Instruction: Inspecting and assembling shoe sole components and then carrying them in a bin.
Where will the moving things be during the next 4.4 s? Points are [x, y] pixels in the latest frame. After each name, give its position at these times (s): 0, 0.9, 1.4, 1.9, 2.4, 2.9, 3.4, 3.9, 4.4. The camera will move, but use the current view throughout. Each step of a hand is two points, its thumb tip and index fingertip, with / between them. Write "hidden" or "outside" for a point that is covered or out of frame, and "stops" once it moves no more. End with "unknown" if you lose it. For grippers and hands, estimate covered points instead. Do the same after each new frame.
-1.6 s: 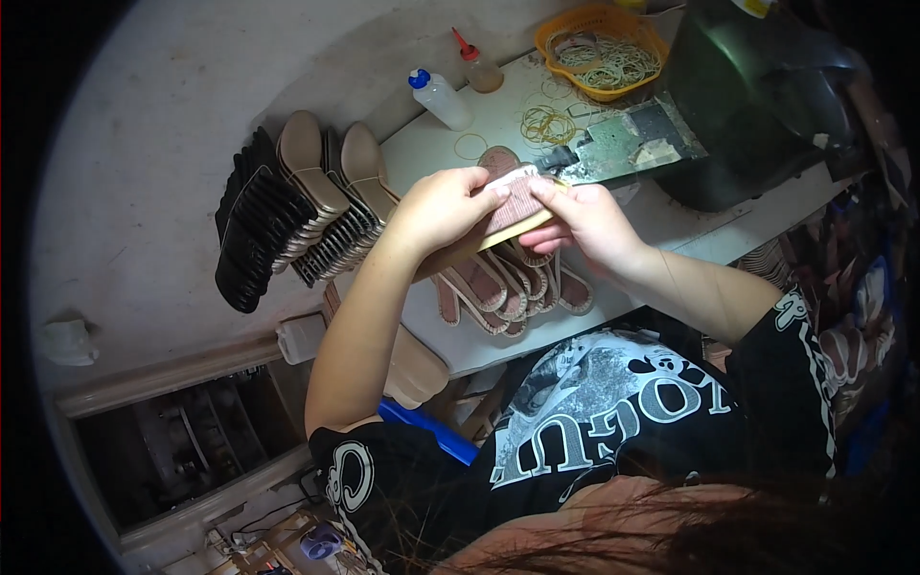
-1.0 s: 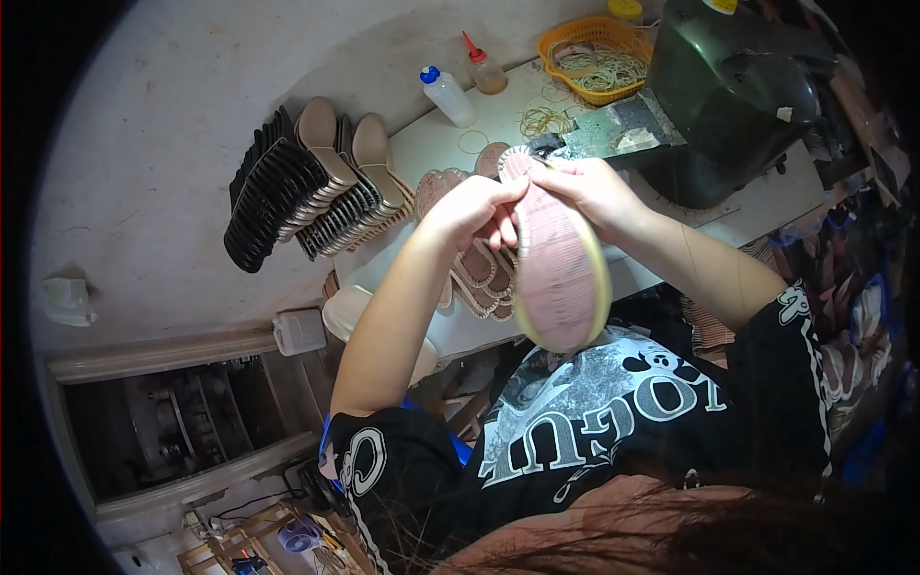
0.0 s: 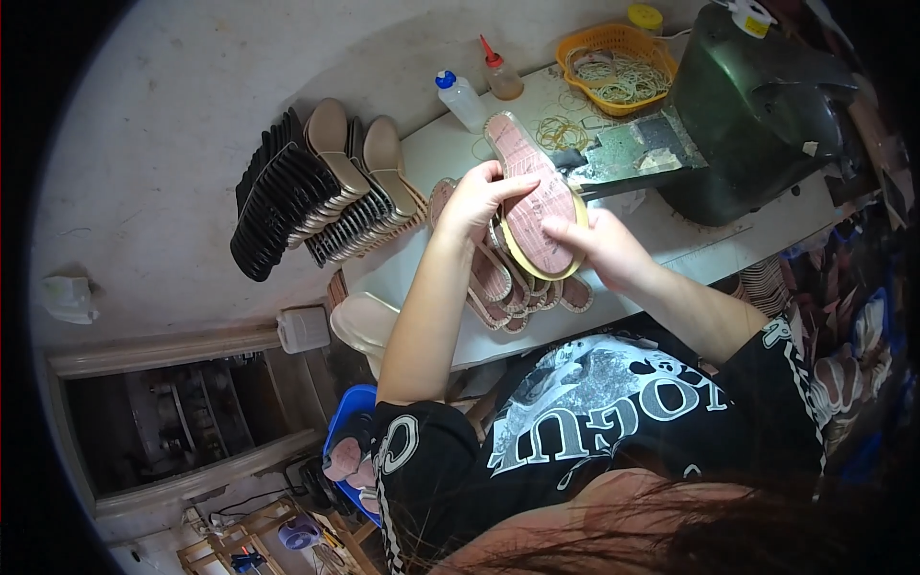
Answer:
pink insole with beige edging: [533, 198] [521, 184] [492, 227] [552, 251] [555, 224] [500, 216] [448, 273] [483, 237] [489, 235]
pink insole with beige edging: [368, 323] [368, 323] [368, 323] [368, 323] [368, 323] [368, 323] [368, 323] [406, 324] [408, 327]
left hand: [535, 177]/[529, 172] [523, 184]/[516, 168] [518, 197]/[499, 202] [540, 200]/[522, 231] [535, 196]/[511, 218] [470, 180]/[495, 185] [418, 292]/[404, 289] [401, 325]/[388, 333] [386, 328]/[357, 313]
right hand: [549, 231]/[534, 226] [548, 199]/[528, 214] [545, 199]/[530, 216] [564, 262]/[559, 262] [584, 240]/[578, 253] [529, 274]/[548, 277] [485, 320]/[511, 315] [513, 303]/[532, 296] [512, 332]/[511, 306]

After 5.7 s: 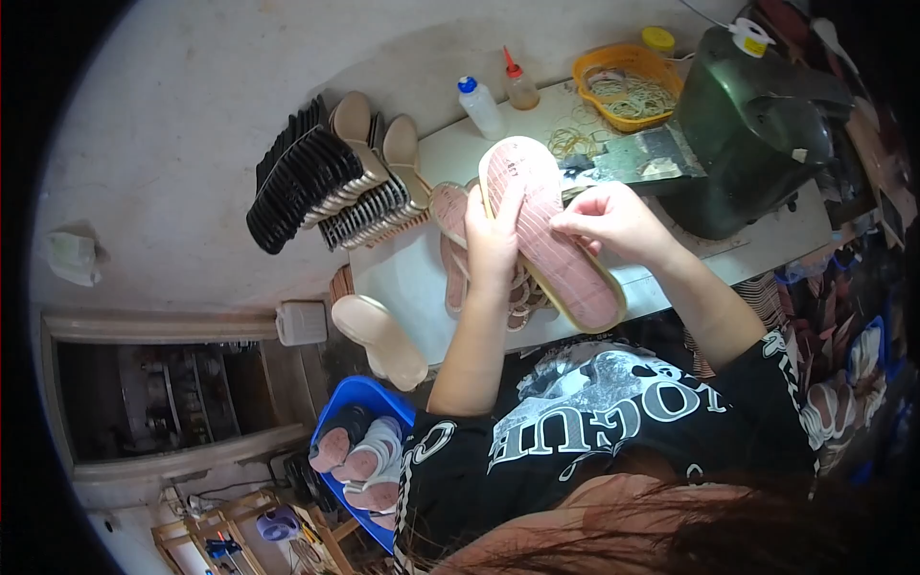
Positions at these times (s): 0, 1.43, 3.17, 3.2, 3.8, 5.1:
pink insole with beige edging: [548, 237] [531, 176] [547, 204] [546, 203] [543, 186] [538, 247]
left hand: [515, 185]/[507, 176] [535, 187]/[526, 171] [520, 146]/[511, 174] [513, 147]/[508, 172] [534, 174]/[503, 166] [540, 201]/[523, 226]
right hand: [557, 224]/[562, 236] [555, 199]/[534, 211] [562, 235]/[550, 241] [560, 232]/[548, 238] [547, 233]/[536, 240] [562, 196]/[551, 211]

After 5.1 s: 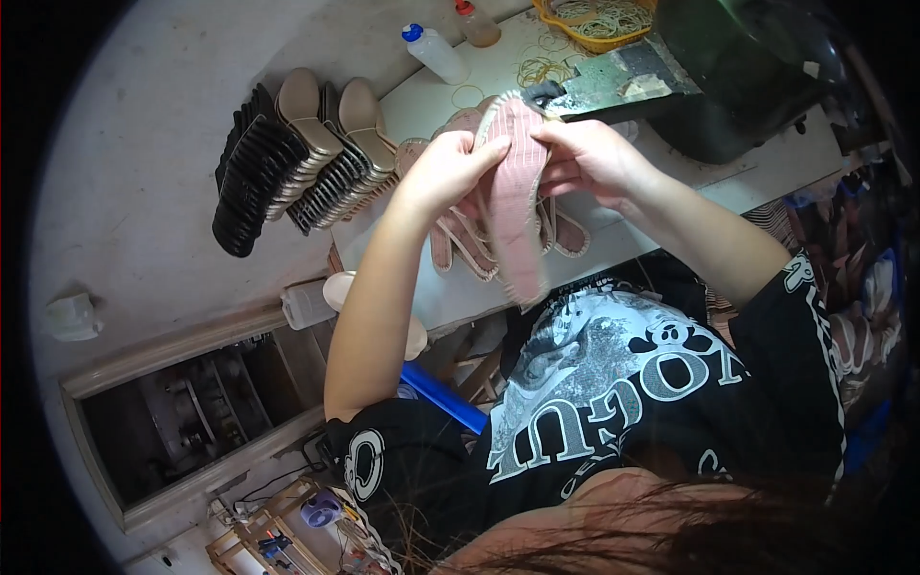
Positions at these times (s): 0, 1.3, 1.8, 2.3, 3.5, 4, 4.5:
pink insole with beige edging: [513, 194] [482, 163] [456, 204] [466, 209] [499, 194] [534, 134] [471, 177]
pink insole with beige edging: [342, 293] [342, 293] [342, 293] [342, 293] [342, 293] [342, 293] [355, 318]
left hand: [510, 142]/[498, 171] [437, 133]/[450, 123] [491, 223]/[440, 189] [505, 228]/[459, 196] [480, 178]/[459, 159] [486, 92]/[485, 111] [417, 297]/[386, 308]
right hand: [535, 132]/[527, 150] [549, 225]/[548, 242] [525, 205]/[532, 199] [532, 207]/[549, 207] [579, 208]/[565, 208] [572, 164]/[568, 185] [482, 244]/[481, 197]

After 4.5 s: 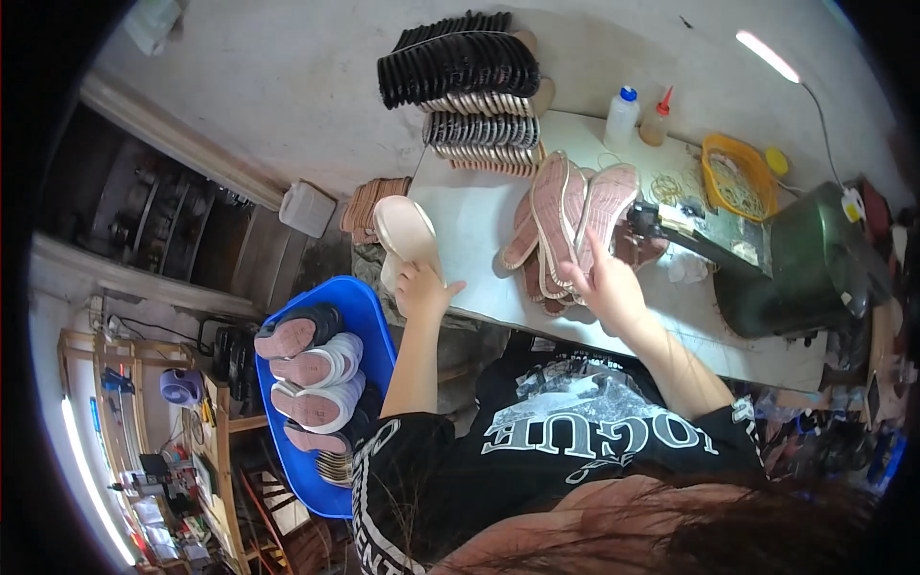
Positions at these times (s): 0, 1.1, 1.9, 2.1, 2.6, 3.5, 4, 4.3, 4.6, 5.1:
pink insole with beige edging: [602, 218] hidden hidden hidden [591, 242] stops
pink insole with beige edging: [411, 244] [654, 281] [656, 243] [664, 239] [656, 216] [654, 195] [634, 209] [609, 248] [628, 267] [666, 251]
left hand: [446, 273]/[410, 261] [634, 213]/[642, 205] [630, 193]/[616, 191] [634, 186]/[627, 190] [627, 160]/[603, 157] [645, 206]/[629, 193] [637, 209]/[615, 208] [640, 217]/[622, 224] [653, 213]/[635, 228] [660, 196]/[626, 212]
right hand: [568, 270]/[587, 237] [682, 281]/[644, 281] [679, 225]/[659, 237] [690, 240]/[668, 245] [666, 261]/[644, 263] [669, 220]/[638, 224] [670, 211]/[646, 217] [672, 211]/[653, 214] [667, 213]/[651, 213] [660, 280]/[649, 268]

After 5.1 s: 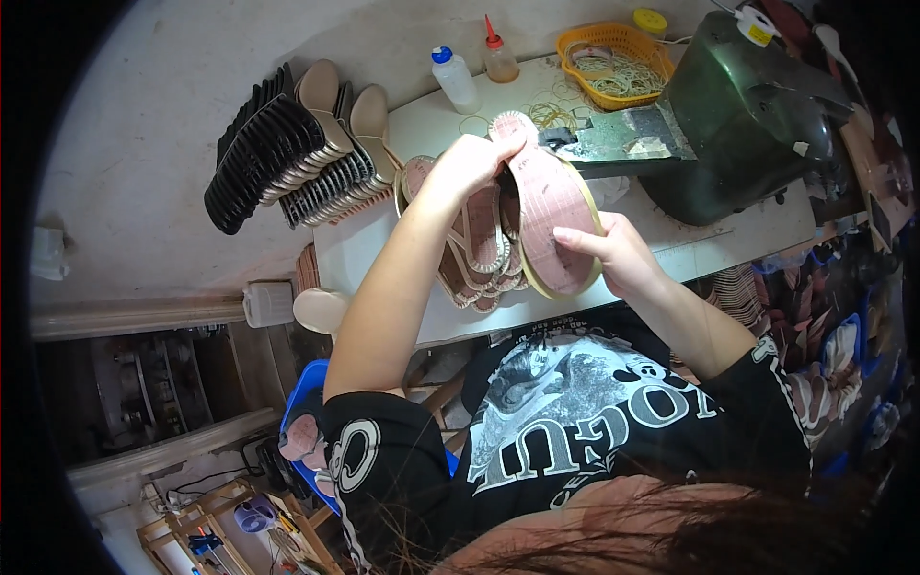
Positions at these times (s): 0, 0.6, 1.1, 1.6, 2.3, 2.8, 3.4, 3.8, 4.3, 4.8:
pink insole with beige edging: [548, 206] [515, 162] [510, 139] [501, 146] [521, 230] [544, 199] [506, 168] [468, 199] [471, 226] [491, 218]
left hand: [527, 140]/[502, 176] [524, 169]/[514, 162] [520, 150]/[527, 131] [503, 154]/[494, 143] [527, 177]/[507, 200] [528, 174]/[511, 201] [480, 133]/[485, 141] [464, 209]/[450, 182] [493, 256]/[465, 215] [502, 243]/[478, 212]
right hand: [561, 235]/[549, 225] [532, 220]/[520, 214] [524, 186]/[508, 193] [536, 168]/[515, 173] [539, 183]/[532, 190] [549, 210]/[538, 210] [547, 243]/[540, 258] [519, 213]/[522, 211] [534, 241]/[536, 238] [546, 237]/[544, 237]

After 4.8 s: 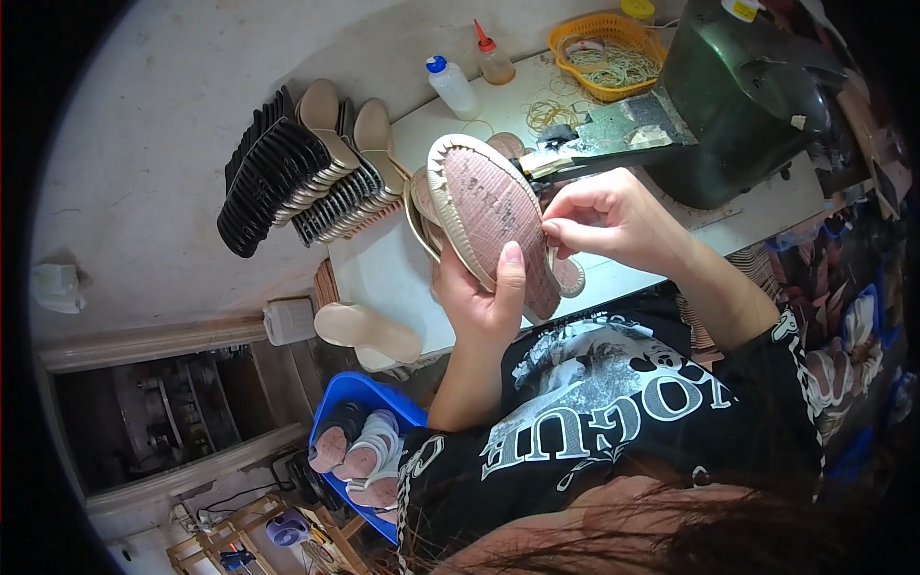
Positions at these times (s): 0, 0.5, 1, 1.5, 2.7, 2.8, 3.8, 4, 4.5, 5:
pink insole with beige edging: [496, 223] [515, 212] [511, 219] [541, 178] [436, 223] [436, 223] hidden hidden hidden hidden
pink insole with beige edging: [367, 332] [367, 332] [367, 332] [367, 332] [506, 197] [529, 215] [540, 212] [541, 213] [530, 242] [520, 205]
left hand: [511, 246]/[485, 217] [544, 238]/[519, 219] [480, 192]/[474, 180] [517, 137]/[494, 147] [550, 292]/[491, 250] [540, 279]/[471, 234] [495, 176]/[486, 176] [488, 164]/[489, 172] [493, 194]/[490, 177] [542, 198]/[481, 165]
right hand: [554, 236]/[552, 235] [562, 224]/[568, 225] [568, 258]/[562, 247] [578, 202]/[571, 216] [527, 252]/[512, 223] [548, 241]/[529, 215] [546, 190]/[566, 216] [557, 168]/[554, 203] [546, 230]/[533, 240] [551, 216]/[558, 224]

